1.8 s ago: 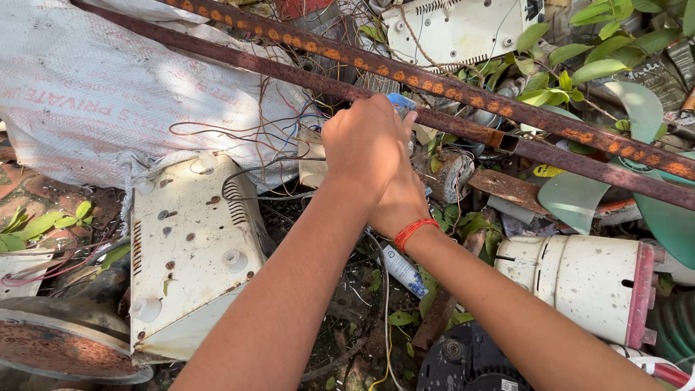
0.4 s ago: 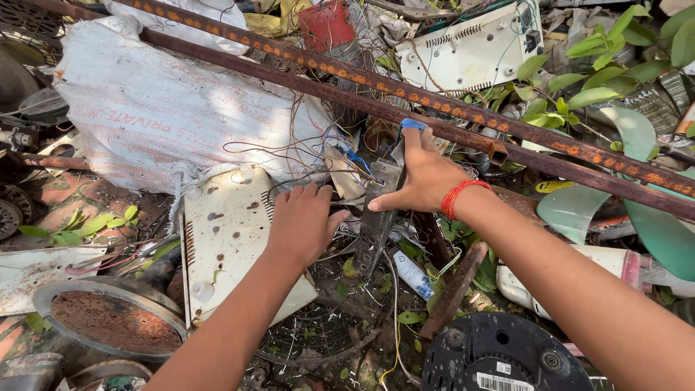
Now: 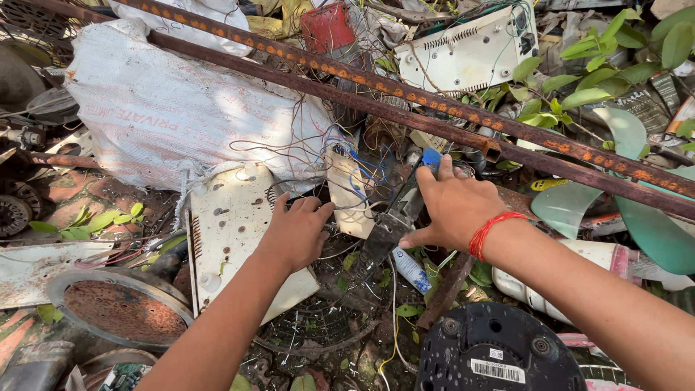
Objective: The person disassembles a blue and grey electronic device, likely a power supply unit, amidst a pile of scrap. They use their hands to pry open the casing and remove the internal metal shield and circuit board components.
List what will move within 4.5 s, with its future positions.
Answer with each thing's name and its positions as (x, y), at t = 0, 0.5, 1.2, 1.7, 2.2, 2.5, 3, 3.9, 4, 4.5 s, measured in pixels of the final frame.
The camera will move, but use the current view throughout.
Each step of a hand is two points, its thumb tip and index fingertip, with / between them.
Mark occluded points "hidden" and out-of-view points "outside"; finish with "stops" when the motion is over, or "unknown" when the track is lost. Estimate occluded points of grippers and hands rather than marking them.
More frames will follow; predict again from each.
blue and grey device chassis: (404, 212) (429, 302) (429, 307) (429, 308) (467, 314) (473, 297) (471, 298) (562, 231) (562, 228) (530, 214)
bent grey metal cover sheet: (380, 241) hidden hidden hidden hidden hidden (363, 263) (395, 243) stops
left hand: (322, 238)/(327, 206) (352, 246)/(356, 220) (370, 271)/(378, 258) (364, 252)/(364, 234) (359, 297)/(375, 240) (343, 308)/(362, 245) (347, 246)/(344, 246) (365, 256)/(351, 225) (379, 261)/(365, 225) (401, 243)/(385, 234)
right hand: (404, 250)/(431, 177) (456, 243)/(478, 209) (414, 274)/(444, 261) (414, 270)/(444, 260) (451, 276)/(469, 262) (453, 263)/(467, 249) (449, 264)/(460, 250) (513, 207)/(531, 174) (508, 205)/(533, 173) (487, 203)/(514, 169)

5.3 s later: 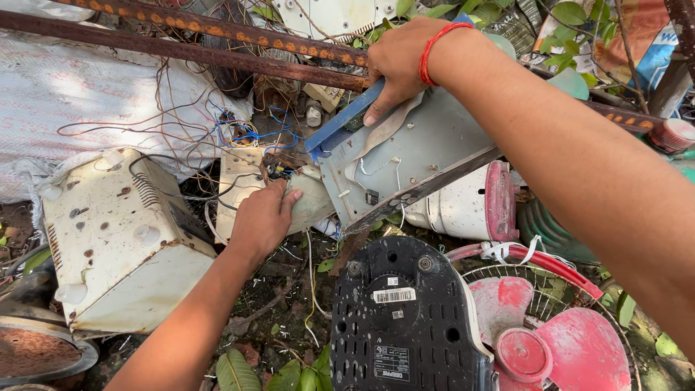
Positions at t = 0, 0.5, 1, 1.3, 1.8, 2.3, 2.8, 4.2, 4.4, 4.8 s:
blue and grey device chassis: (404, 141) (404, 158) (403, 154) (408, 173) (416, 176) (439, 147) (427, 116) (279, 157) (269, 164) (279, 171)
bent grey metal cover sheet: (306, 201) (288, 211) (284, 219) (288, 220) (288, 223) (297, 236) (281, 221) (229, 254) (223, 256) (228, 259)
left hand: (298, 194)/(281, 200) (251, 212)/(232, 201) (197, 277)/(216, 234) (196, 273)/(213, 232) (182, 272)/(207, 223) (168, 280)/(194, 217) (175, 270)/(185, 212) (238, 271)/(230, 238) (226, 272)/(227, 249) (226, 271)/(233, 254)
right hand: (373, 126)/(396, 95) (378, 143)/(392, 119) (369, 140)/(367, 125) (373, 154)/(377, 140) (356, 163)/(372, 142) (390, 135)/(406, 105) (382, 119)/(395, 70) (193, 148)/(241, 106) (190, 152)/(234, 114) (230, 150)/(258, 128)

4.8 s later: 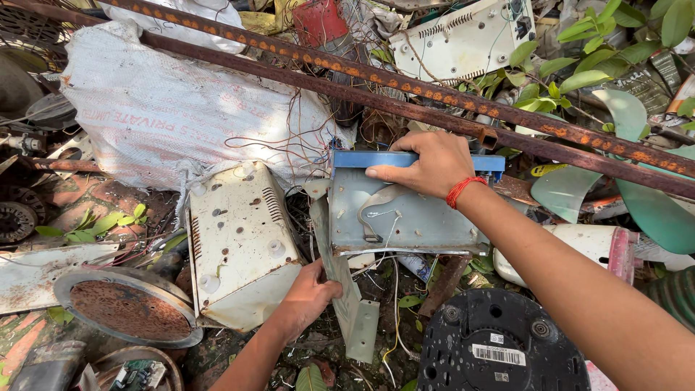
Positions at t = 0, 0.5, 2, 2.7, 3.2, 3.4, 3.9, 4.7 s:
blue and grey device chassis: (410, 204) (406, 201) (442, 211) (433, 226) (423, 227) (421, 228) (422, 228) (415, 224)
bent grey metal cover sheet: (339, 277) (340, 274) (357, 293) (350, 295) (338, 302) stops
left hand: (338, 288)/(343, 272) (339, 289)/(348, 270) (353, 164)/(346, 180) (339, 173)/(333, 193) (342, 239)/(331, 220) (336, 236)/(331, 225) (333, 231)/(326, 226) (332, 228)/(323, 228)
right hand: (373, 179)/(395, 161) (384, 154)/(396, 155) (429, 147)/(430, 155) (366, 169)/(398, 168) (330, 176)/(379, 175) (329, 176)/(379, 176) (328, 176)/(379, 178) (318, 176)/(366, 176)

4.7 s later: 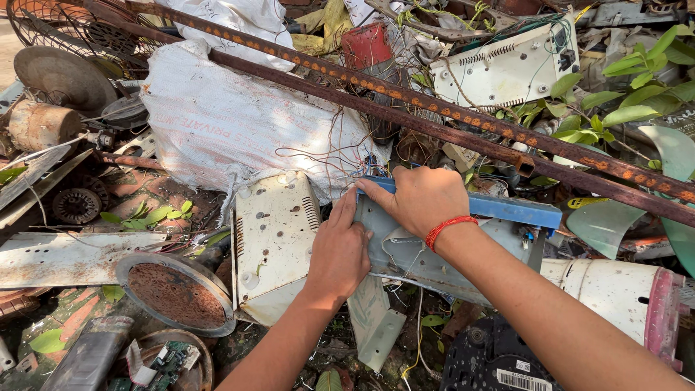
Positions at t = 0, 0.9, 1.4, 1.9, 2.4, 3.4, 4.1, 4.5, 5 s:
left hand: (369, 237)/(361, 236) (369, 243)/(362, 229) (365, 240)/(361, 236) (359, 238)/(363, 232) (363, 240)/(361, 232) (366, 252)/(362, 229) (364, 252)/(361, 229) (358, 238)/(362, 226) (357, 251)/(362, 243)

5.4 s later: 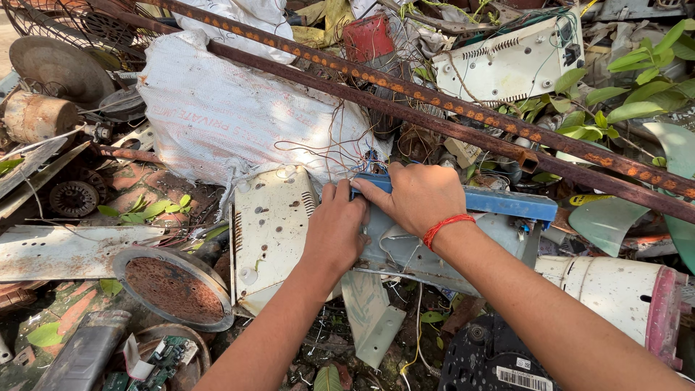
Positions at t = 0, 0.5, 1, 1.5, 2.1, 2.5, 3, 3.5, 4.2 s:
blue and grey device chassis: (447, 235) (455, 234) (466, 240) (475, 240) (507, 246) (527, 262) (503, 253) (509, 243) (499, 206)
bent grey metal cover sheet: (367, 295) (367, 289) (374, 282) (389, 276) (399, 292) (400, 292) (399, 295) (402, 293) (393, 280)
left hand: (364, 245)/(359, 226) (372, 225)/(355, 207) (378, 183)/(371, 186) (414, 237)/(409, 200) (447, 264)/(404, 207) (450, 266)/(408, 199) (445, 281)/(420, 202) (425, 301)/(417, 204) (414, 276)/(387, 191)
right hand: (358, 186)/(401, 188) (370, 180)/(412, 184) (402, 182)/(437, 186) (434, 188)/(451, 188) (443, 197)/(466, 194) (446, 203)/(471, 198) (485, 229)/(475, 221) (493, 245)/(472, 207) (471, 237)/(466, 191)

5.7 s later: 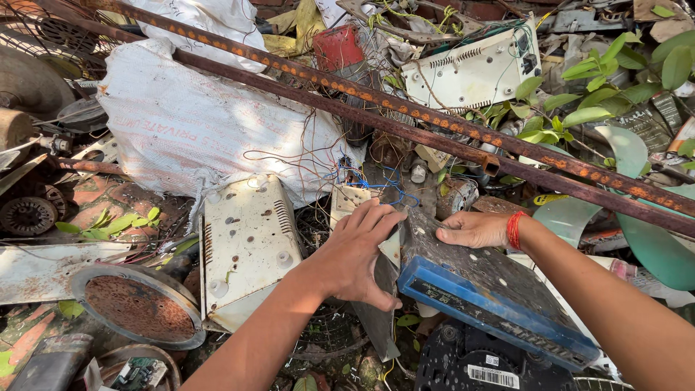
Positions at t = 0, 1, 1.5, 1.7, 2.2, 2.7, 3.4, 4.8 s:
blue and grey device chassis: (489, 288) (462, 205) (400, 242) (397, 245) (422, 262) (435, 277) (482, 253) (467, 278)
bent grey metal cover sheet: (376, 299) (368, 284) (357, 287) (352, 287) (353, 297) (359, 297) (379, 293) (373, 295)
left hand: (390, 312)/(401, 215) (388, 281)/(378, 194) (366, 279)/(342, 200) (362, 281)/(340, 204) (356, 290)/(341, 210) (365, 305)/(364, 216) (394, 295)/(396, 205) (383, 304)/(386, 218)
right hand: (438, 233)/(444, 242) (443, 227)/(464, 178) (409, 261)/(433, 225) (405, 266)/(426, 231) (405, 241)/(393, 231) (389, 252)/(398, 255) (464, 229)/(455, 202) (472, 228)/(441, 243)

